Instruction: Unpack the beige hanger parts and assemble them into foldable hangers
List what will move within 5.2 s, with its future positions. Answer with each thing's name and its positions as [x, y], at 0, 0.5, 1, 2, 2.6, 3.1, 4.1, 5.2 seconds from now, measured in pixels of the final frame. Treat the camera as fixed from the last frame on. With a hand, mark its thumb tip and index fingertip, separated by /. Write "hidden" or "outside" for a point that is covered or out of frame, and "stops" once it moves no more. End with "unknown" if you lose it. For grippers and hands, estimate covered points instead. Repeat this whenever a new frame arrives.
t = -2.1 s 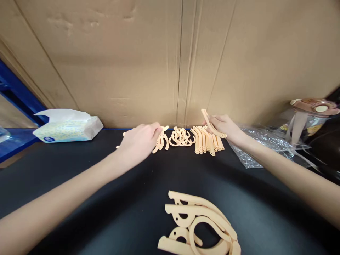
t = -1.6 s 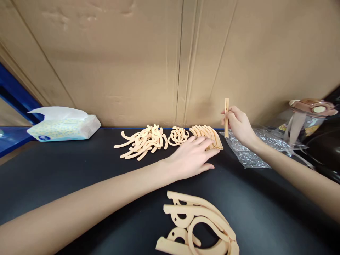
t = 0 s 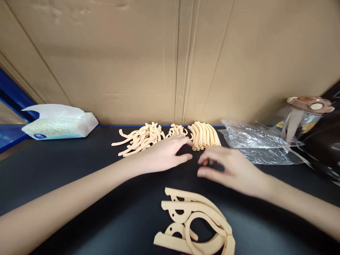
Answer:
beige foldable hanger: [200, 221] [204, 219] [207, 182] [205, 135] [174, 131] [163, 144] [194, 124] [186, 125]
left hand: [193, 158]/[194, 147] [168, 213]/[173, 183] [183, 139]/[181, 149] [158, 112]/[157, 122] [177, 136]/[179, 135] [179, 132]/[173, 144] [176, 122]/[174, 132] [180, 125]/[177, 134]
right hand: [200, 168]/[201, 164] [191, 202]/[195, 197] [189, 143]/[188, 143] [214, 104]/[214, 107] [195, 127]/[195, 126] [217, 119]/[214, 116] [195, 123]/[192, 126] [203, 121]/[201, 117]

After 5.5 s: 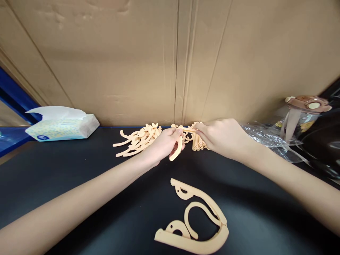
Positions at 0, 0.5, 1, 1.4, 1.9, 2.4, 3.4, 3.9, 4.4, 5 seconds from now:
beige foldable hanger: [185, 132] [206, 144] [214, 120] hidden hidden hidden hidden hidden hidden hidden
beige foldable hanger: [197, 219] [197, 219] [197, 219] [197, 219] [206, 208] [204, 197] [188, 121] [177, 135] [174, 142] [164, 160]
left hand: [184, 129]/[182, 140] [191, 135]/[189, 138] [158, 123]/[155, 121] [194, 182]/[192, 164] [189, 173]/[184, 171] [186, 147]/[186, 164] [177, 128]/[182, 139] [174, 149]/[180, 136] [179, 152]/[182, 148] [185, 141]/[172, 149]
right hand: [200, 132]/[202, 135] [196, 129]/[198, 140] [218, 122]/[219, 121] [218, 139]/[212, 140] [192, 175]/[193, 179] [191, 152]/[190, 155] [217, 117]/[229, 118] [201, 130]/[199, 127] [207, 128]/[211, 138] [215, 128]/[212, 126]

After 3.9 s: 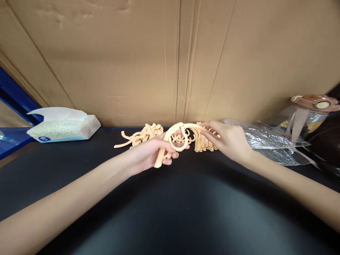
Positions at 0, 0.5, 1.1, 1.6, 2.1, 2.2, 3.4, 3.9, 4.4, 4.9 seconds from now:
beige foldable hanger: [180, 136] [177, 144] [167, 162] [184, 147] [203, 132] [196, 135] [200, 116] [194, 130] [228, 117] [214, 127]
beige hanger hook: hidden hidden hidden hidden [182, 149] [186, 155] [176, 147] stops
left hand: [177, 152]/[183, 138] [182, 154]/[185, 150] [188, 143]/[175, 151] [175, 133]/[180, 138] [181, 132]/[177, 147] [184, 141]/[179, 156] [186, 120]/[188, 138] [192, 130]/[180, 142] [181, 125]/[173, 137] [149, 126]/[143, 122]
right hand: [204, 131]/[202, 128] [211, 129]/[215, 140] [218, 129]/[215, 126] [204, 128]/[205, 136] [206, 130]/[202, 130] [206, 138]/[206, 140] [219, 114]/[224, 112] [203, 135]/[207, 138] [224, 106]/[218, 116] [217, 128]/[210, 128]

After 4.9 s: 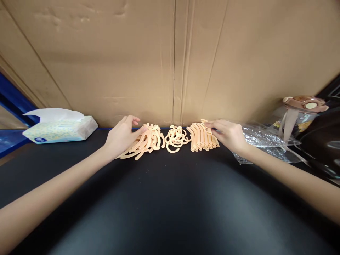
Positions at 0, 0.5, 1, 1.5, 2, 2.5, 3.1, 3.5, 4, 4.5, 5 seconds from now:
pair of beige grooved hanger arms: hidden hidden hidden hidden hidden hidden hidden hidden [214, 132] [217, 128] [200, 165]
left hand: [146, 127]/[139, 123] [169, 182]/[171, 170] [172, 201]/[175, 172] [170, 207]/[175, 176] [170, 206]/[174, 174] [169, 205]/[175, 176] [170, 205]/[174, 175] [169, 205]/[173, 175] [169, 205]/[174, 175] [169, 204]/[174, 175] [171, 200]/[169, 159]
right hand: [212, 128]/[205, 128] [212, 135]/[202, 133] [188, 212]/[180, 175] [190, 211]/[179, 177] [190, 211]/[180, 177] [207, 128]/[215, 127] [212, 134]/[214, 127] [210, 134]/[214, 128] [212, 134]/[214, 129] [216, 127]/[215, 127] [207, 169]/[194, 148]

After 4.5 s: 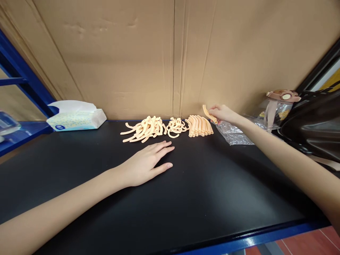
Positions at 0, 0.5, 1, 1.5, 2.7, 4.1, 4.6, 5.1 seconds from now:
pair of beige grooved hanger arms: [209, 115] [195, 136] [180, 154] [179, 149] [176, 149] [178, 146] stops
beige notched hanger end piece: hidden hidden hidden hidden hidden hidden [137, 130] [139, 114]
left hand: [171, 165]/[174, 149] [173, 161]/[171, 135] [172, 158]/[176, 151] [169, 154]/[171, 148] [164, 146]/[161, 148] [147, 133]/[144, 124] [141, 132]/[142, 128] [136, 124]/[135, 123]
right hand: [209, 114]/[208, 115] [200, 138]/[190, 124] [192, 157]/[180, 148] [185, 151]/[186, 148] [187, 151]/[181, 147] stops

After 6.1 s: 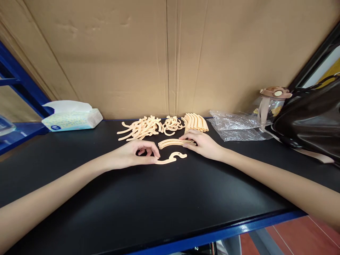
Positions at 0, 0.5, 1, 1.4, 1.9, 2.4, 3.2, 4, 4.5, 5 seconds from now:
beige notched hanger end piece: hidden hidden [135, 129] [177, 152] [171, 163] [167, 164] [167, 164] [167, 164] [167, 164] hidden
beige hanger hook: [169, 132] [169, 132] [169, 132] [169, 132] [169, 132] [169, 132] [168, 131] [172, 159] [170, 164] [171, 157]
left hand: [159, 158]/[158, 160] [140, 134]/[129, 137] [138, 129]/[133, 134] [158, 160]/[156, 166] [158, 163]/[147, 169] [161, 166]/[162, 157] [160, 163]/[161, 161] [155, 148]/[167, 134] [166, 171]/[169, 162] [166, 162]/[165, 163]
right hand: [184, 144]/[180, 141] [184, 146]/[177, 141] [183, 146]/[178, 142] [184, 146]/[179, 142] [184, 146]/[179, 142] [183, 146]/[178, 142] [174, 130]/[174, 133] [187, 165]/[186, 171] [188, 153]/[187, 157] [181, 162]/[172, 156]

